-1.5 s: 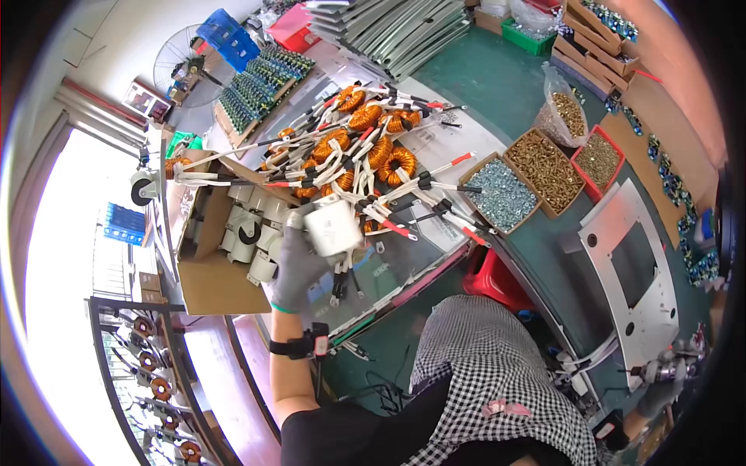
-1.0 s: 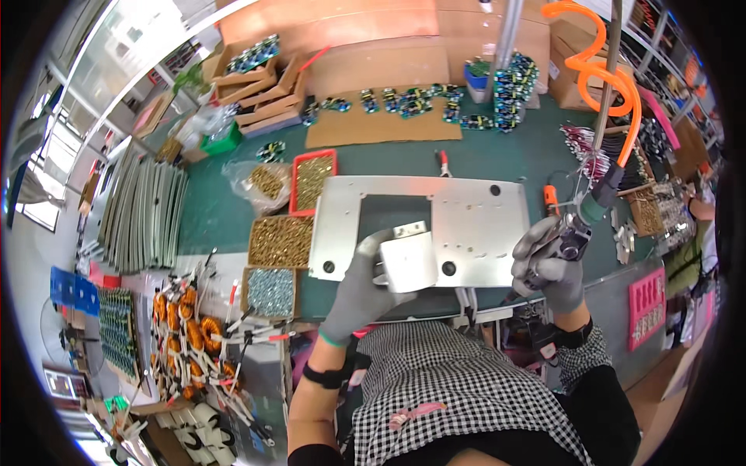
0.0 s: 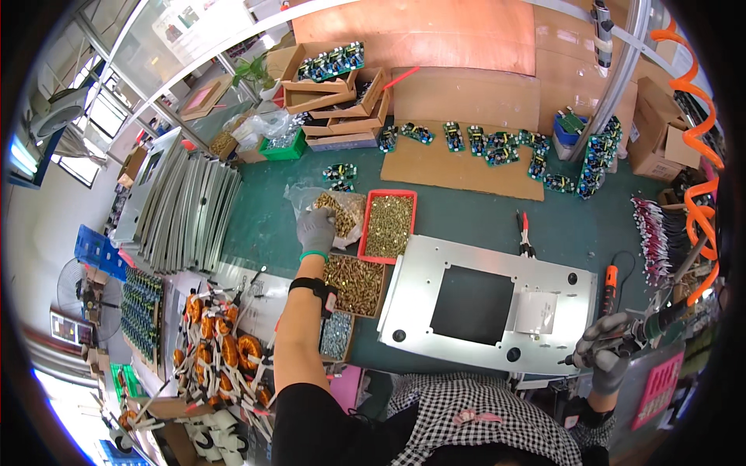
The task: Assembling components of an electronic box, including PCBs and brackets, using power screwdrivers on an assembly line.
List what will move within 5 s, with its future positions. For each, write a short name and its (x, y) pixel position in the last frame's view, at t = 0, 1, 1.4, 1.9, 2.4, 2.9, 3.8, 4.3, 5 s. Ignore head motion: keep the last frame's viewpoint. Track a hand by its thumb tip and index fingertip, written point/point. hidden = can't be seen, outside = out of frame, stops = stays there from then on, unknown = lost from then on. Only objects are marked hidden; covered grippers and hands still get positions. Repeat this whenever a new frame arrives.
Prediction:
silver pneumatic screwdriver with orange coiled hose: (635, 334) (619, 323) (649, 304) (655, 291) (638, 264) (636, 266) (614, 283) (595, 282) (580, 274)
small brass screws: hidden hidden (472, 263) (530, 291) (530, 289) (523, 284) hidden hidden hidden
left hand: (333, 219)/(330, 212) (313, 213)/(316, 210) (462, 259)/(469, 252) (524, 290)/(529, 286) (525, 282)/(531, 282) (515, 279)/(522, 278) (505, 339)/(518, 289) (506, 338)/(519, 288) (504, 331)/(515, 285)
right hand: (601, 355)/(608, 323) (589, 345)/(598, 305) (620, 332)/(643, 275) (622, 314)/(646, 268) (626, 288)/(635, 244) (610, 293)/(624, 247) (580, 287)/(594, 259) (562, 290)/(576, 257) (551, 272)/(561, 253)

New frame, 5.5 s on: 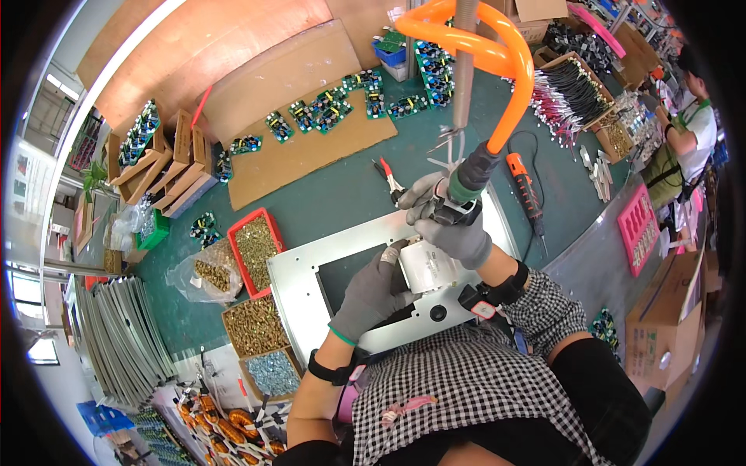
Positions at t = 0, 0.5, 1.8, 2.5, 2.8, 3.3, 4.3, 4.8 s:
silver pneumatic screwdriver with orange coiled hose: (452, 203) (421, 331) (432, 389) (430, 328) (313, 393) (411, 123) (330, 182) (330, 182)
green circuit board: (210, 238) (210, 238) (210, 238) (210, 238) (210, 238) (219, 244) (374, 220) (477, 251)
left hand: (417, 292)/(399, 242) (361, 289)/(374, 277) (404, 298)/(428, 316) (364, 297)/(372, 281) (286, 268)/(300, 259) (216, 241)/(206, 244) (371, 249)/(368, 204) (467, 225)/(466, 180)
right hand: (418, 224)/(417, 195) (435, 283)/(447, 229) (440, 328)/(452, 292) (438, 305)/(436, 277) (462, 316)/(472, 268) (468, 136)/(470, 112) (455, 213)/(446, 176) (503, 268)/(492, 252)

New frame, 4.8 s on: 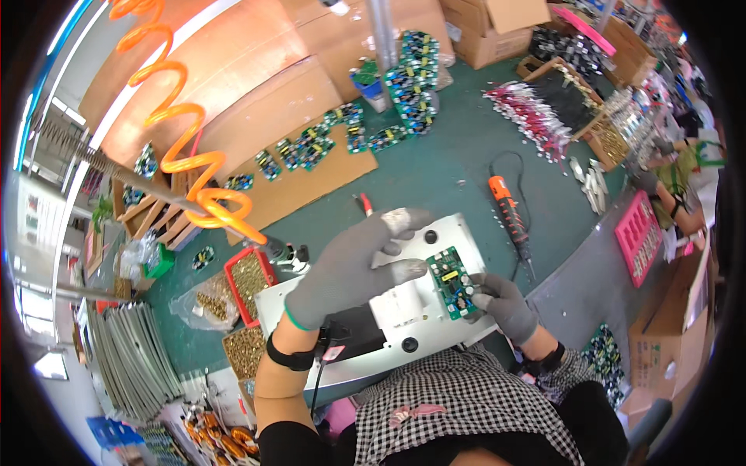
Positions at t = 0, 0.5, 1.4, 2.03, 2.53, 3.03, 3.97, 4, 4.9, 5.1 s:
orange and black electric screwdriver: (509, 217) (509, 217) (509, 217) (509, 217) (509, 217) (509, 217) (509, 217) (509, 217) (509, 217) (505, 201)
left hand: (418, 269)/(420, 224) (216, 269)/(217, 265) (211, 255)/(209, 249) (281, 278)/(279, 281) (372, 245)/(364, 233) (499, 296)/(485, 286) (548, 332)/(530, 334) (549, 331)/(530, 333) (309, 368)/(315, 349) (278, 377)/(285, 364)
right hand: (477, 300)/(469, 283) (482, 297)/(477, 287) (482, 197)/(480, 190) (540, 322)/(534, 320) (506, 439)/(504, 438) outside/(592, 465) (620, 455)/(625, 454) (620, 455)/(624, 454) (564, 303)/(558, 287) (509, 229)/(505, 212)

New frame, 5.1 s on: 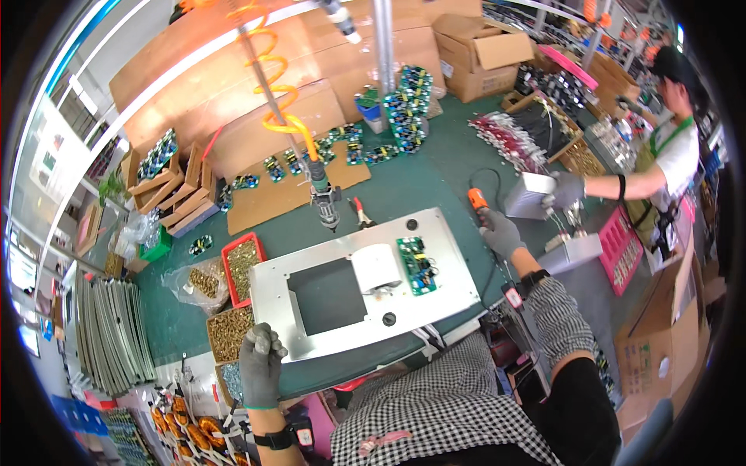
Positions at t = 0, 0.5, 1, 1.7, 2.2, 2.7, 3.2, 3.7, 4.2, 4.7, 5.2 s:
orange and black electric screwdriver: (481, 210) (496, 210) (588, 199) (570, 209) (572, 211) (576, 199) (528, 187) (489, 189) (467, 184) (543, 194) (574, 236)
left hand: (259, 335)/(268, 328) (316, 325)/(322, 320) (427, 269)/(443, 284) (424, 279)/(436, 287) (413, 267)/(414, 287) (418, 301)/(429, 239) (424, 299)/(428, 247) (425, 299)/(426, 255) (430, 292)/(426, 256) (242, 288)/(240, 279) (242, 270)/(242, 269)
right hand: (483, 231)/(480, 217) (496, 206)/(487, 203) (605, 198)/(580, 130) (563, 234)/(565, 144) (559, 242)/(567, 150) (563, 203)/(569, 140) (491, 186)/(506, 138) (437, 198)/(446, 154) (426, 199)/(436, 154) (546, 198)/(527, 176) (549, 248)/(544, 173)

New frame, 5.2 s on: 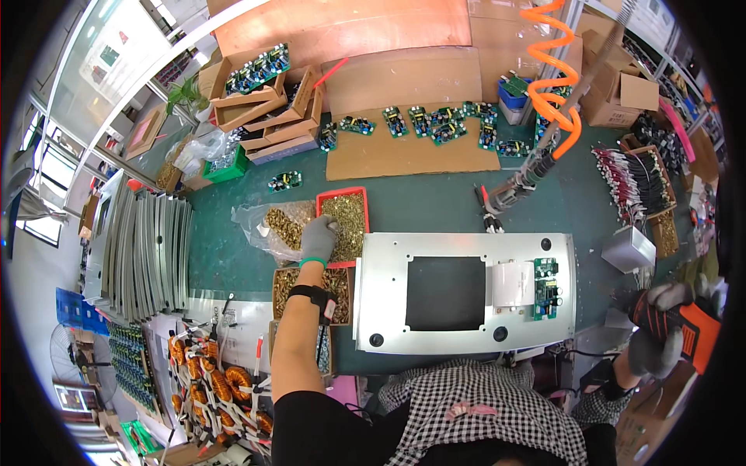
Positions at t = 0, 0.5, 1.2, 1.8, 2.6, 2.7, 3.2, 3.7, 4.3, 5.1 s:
orange and black electric screwdriver: (676, 326) (671, 352) (671, 366) (661, 352) (606, 304) (603, 303) (636, 320) (650, 354) (644, 344) (632, 309)
left hand: (333, 224)/(332, 221) (485, 314)/(496, 315) (520, 333)/(529, 327) (523, 331)/(526, 338) (522, 335)/(517, 312) (522, 334)/(517, 312) (513, 318)/(515, 306) (520, 322)/(525, 313) (517, 324)/(522, 328) (390, 291)/(393, 278)
right hand: (672, 336)/(687, 274) (654, 383)/(706, 302) (646, 398)/(699, 322) (620, 370)/(673, 313) (564, 312)/(584, 275) (562, 313)/(579, 279) (593, 331)/(625, 280) (614, 377)/(659, 312) (605, 342)/(646, 307) (608, 314)/(638, 274)

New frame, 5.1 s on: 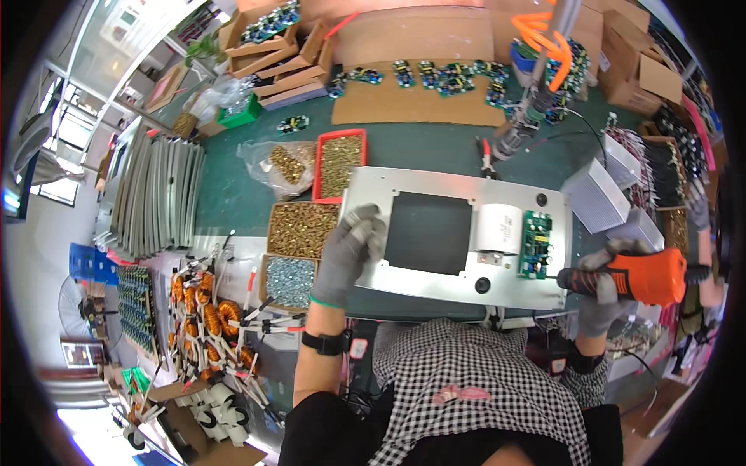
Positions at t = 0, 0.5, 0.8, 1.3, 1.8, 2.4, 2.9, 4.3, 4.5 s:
orange and black electric screwdriver: (629, 278) (624, 294) (622, 296) (639, 266) (633, 256) (684, 266) (662, 257) (598, 189) (615, 165)
left hand: (368, 224)/(374, 213) (325, 177)/(324, 172) (327, 173)/(322, 171) (316, 164)/(318, 165) (316, 170)/(324, 165) (502, 239)/(504, 258) (506, 223)/(508, 245) (290, 189)/(291, 179) (291, 211)/(293, 199)
right hand: (602, 279)/(638, 239) (593, 287)/(636, 257) (587, 277)/(620, 250) (606, 266)/(643, 232) (594, 263)/(627, 218) (657, 304)/(706, 216) (627, 315)/(692, 210) (550, 194)/(571, 149) (585, 179)/(607, 135)

